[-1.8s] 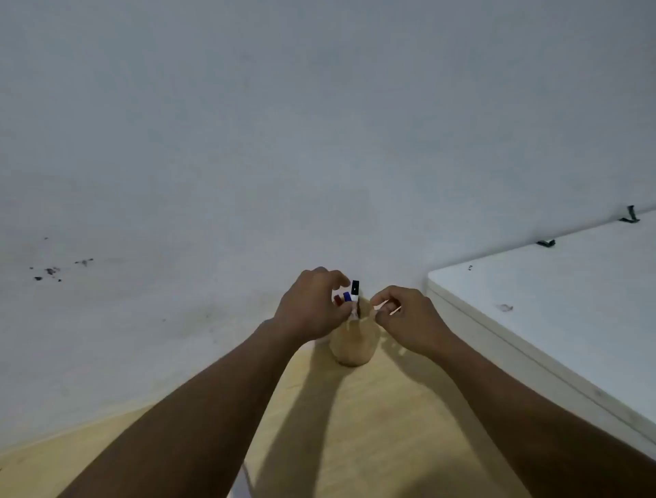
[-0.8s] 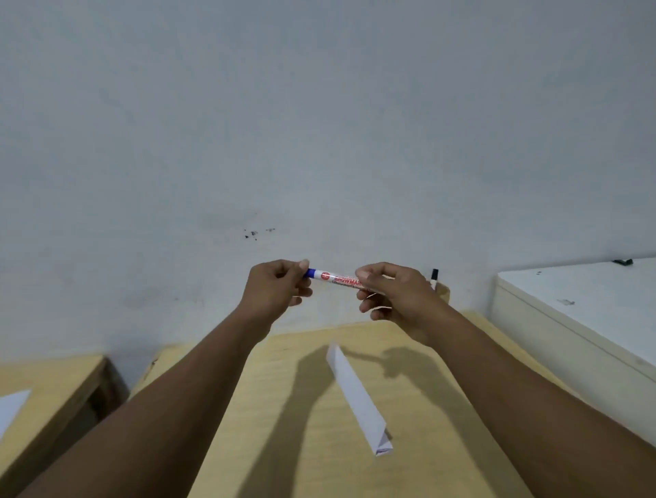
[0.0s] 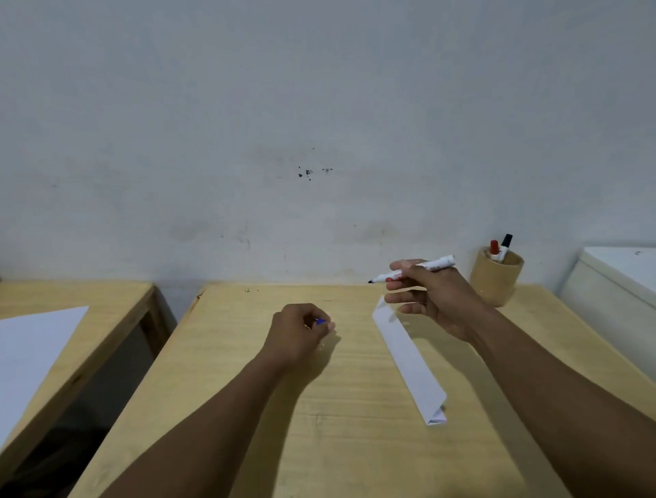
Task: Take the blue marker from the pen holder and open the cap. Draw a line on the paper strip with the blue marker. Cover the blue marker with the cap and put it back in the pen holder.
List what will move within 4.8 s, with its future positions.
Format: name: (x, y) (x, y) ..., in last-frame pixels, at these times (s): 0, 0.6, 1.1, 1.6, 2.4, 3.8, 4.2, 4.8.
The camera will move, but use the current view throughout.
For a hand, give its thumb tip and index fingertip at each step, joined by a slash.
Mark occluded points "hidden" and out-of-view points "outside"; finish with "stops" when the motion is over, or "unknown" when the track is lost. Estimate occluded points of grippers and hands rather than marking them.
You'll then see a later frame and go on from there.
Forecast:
blue marker with white barrel: (414, 269) (450, 287) (435, 294) (420, 294) (451, 290) (439, 280) (451, 284) (546, 236)
blue marker cap: (321, 321) (341, 329) (358, 336) (358, 336) (358, 336) (394, 276) (406, 264) (563, 213)
folded white paper strip: (410, 361) (410, 361) (418, 373) (419, 376) (420, 369) (409, 364) stops
left hand: (329, 324)/(327, 329) (384, 332)/(381, 316) (420, 378)/(416, 361) (418, 378)/(419, 365) (416, 369)/(418, 352) (391, 274)/(395, 280) (401, 258)/(405, 265) (485, 244)/(477, 227)
right hand: (399, 265)/(390, 271) (427, 285)/(424, 287) (411, 294)/(406, 297) (399, 299)/(397, 310) (422, 281)/(424, 293) (425, 271)/(418, 278) (474, 256)/(429, 277) (536, 235)/(537, 238)

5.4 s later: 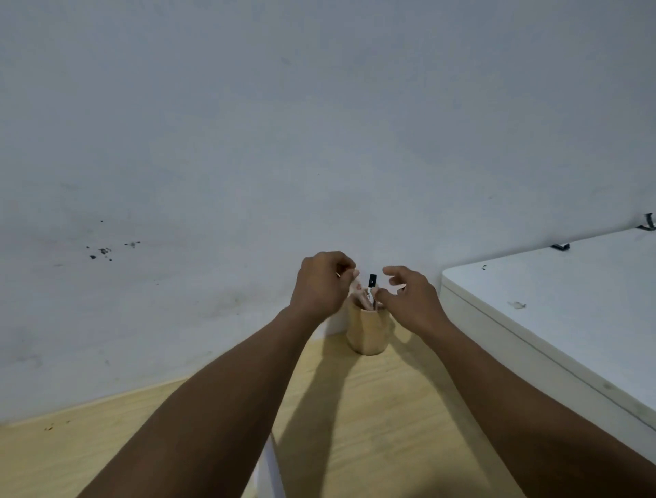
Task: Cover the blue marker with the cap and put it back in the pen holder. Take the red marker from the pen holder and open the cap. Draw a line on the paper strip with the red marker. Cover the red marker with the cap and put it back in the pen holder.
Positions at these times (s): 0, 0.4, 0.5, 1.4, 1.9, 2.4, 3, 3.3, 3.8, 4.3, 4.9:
red marker with white barrel: (360, 295) (286, 283) (257, 306) (276, 383) (301, 358) (292, 377) (290, 386) (290, 387) (319, 362) (321, 357) (339, 353)
red marker cap: hidden hidden hidden (189, 458) (192, 456) (196, 455) (196, 455) (196, 455) (196, 455) (238, 407) (289, 349)
folded white paper strip: (269, 474) (269, 474) (269, 474) (269, 474) (269, 474) (284, 491) (285, 489) (287, 488) (275, 475) (271, 481) (271, 481)
left hand: (353, 269)/(353, 268) (259, 248)/(260, 269) (213, 270)/(217, 295) (203, 458)/(197, 466) (237, 444)/(232, 414) (268, 484)/(284, 466) (273, 488)/(283, 453) (272, 487)/(282, 453) (255, 473)/(258, 441) (207, 430)/(214, 432) (283, 340)/(283, 342)
right hand: (374, 286)/(383, 269) (304, 283)/(298, 291) (271, 298)/(264, 304) (245, 386)/(245, 386) (270, 359)/(268, 352) (270, 383)/(263, 392) (265, 393)/(270, 398) (263, 399)/(270, 402) (293, 343)/(293, 360) (299, 350)/(296, 362) (321, 339)/(317, 349)

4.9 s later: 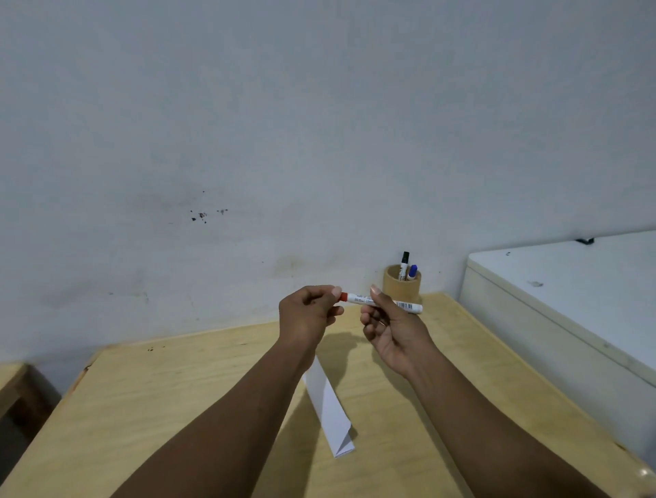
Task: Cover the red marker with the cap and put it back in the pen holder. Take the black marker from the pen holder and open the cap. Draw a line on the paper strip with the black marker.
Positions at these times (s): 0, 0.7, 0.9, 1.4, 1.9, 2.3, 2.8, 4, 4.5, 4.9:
red marker with white barrel: (381, 303) (387, 305) (403, 254) (416, 260) (398, 276) stops
red marker cap: (342, 297) (373, 272) (396, 239) (422, 242) (397, 267) stops
black marker with white barrel: (403, 271) (403, 271) (403, 271) (404, 271) (394, 260) (363, 241) (283, 289) (327, 355) (342, 349) (346, 336)
black marker cap: (406, 258) (406, 258) (406, 258) (405, 257) (387, 250) (345, 223) (243, 307) hidden hidden hidden
folded white paper strip: (328, 407) (328, 407) (328, 407) (328, 407) (328, 407) (328, 407) (328, 407) (321, 406) (326, 406) (315, 401)
left hand: (338, 290)/(337, 292) (375, 263)/(370, 263) (400, 229)/(392, 227) (398, 268)/(407, 249) (393, 255)/(393, 242) (351, 214)/(342, 219) (245, 292)/(246, 309) (284, 373)/(285, 366) (313, 354)/(290, 337) (292, 356)/(289, 337)
right hand: (368, 291)/(363, 301) (385, 308)/(384, 307) (401, 263)/(400, 258) (409, 267)/(415, 262) (407, 266)/(413, 252) (367, 242)/(372, 232) (284, 279)/(274, 288) (312, 362)/(304, 349) (321, 352)/(316, 340) (324, 334)/(323, 328)

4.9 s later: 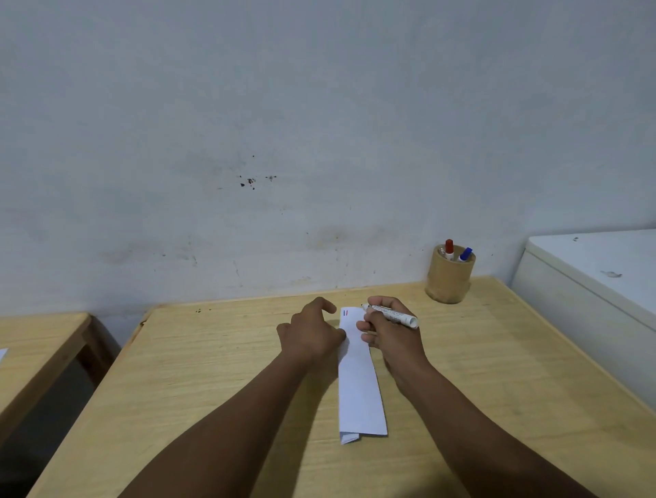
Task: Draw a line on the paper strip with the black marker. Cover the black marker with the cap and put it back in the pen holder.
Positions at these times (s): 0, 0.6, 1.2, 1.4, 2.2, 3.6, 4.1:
black marker with white barrel: (392, 314) (382, 319) (384, 306) (378, 306) (372, 309) (421, 282) (428, 276)
black marker cap: hidden hidden hidden hidden hidden (364, 286) (381, 275)
folded white paper strip: (359, 375) (342, 379) (358, 379) (366, 383) (365, 384) (371, 377) (371, 377)
left hand: (336, 329)/(333, 309) (349, 344)/(338, 335) (360, 366)/(346, 345) (355, 369)/(347, 353) (356, 374)/(347, 353) (357, 282)/(360, 286) (376, 271)/(380, 276)
right hand: (369, 310)/(368, 303) (361, 317)/(358, 312) (365, 304)/(361, 304) (360, 306)/(356, 307) (353, 315)/(355, 321) (397, 274)/(389, 283) (418, 263)/(407, 272)

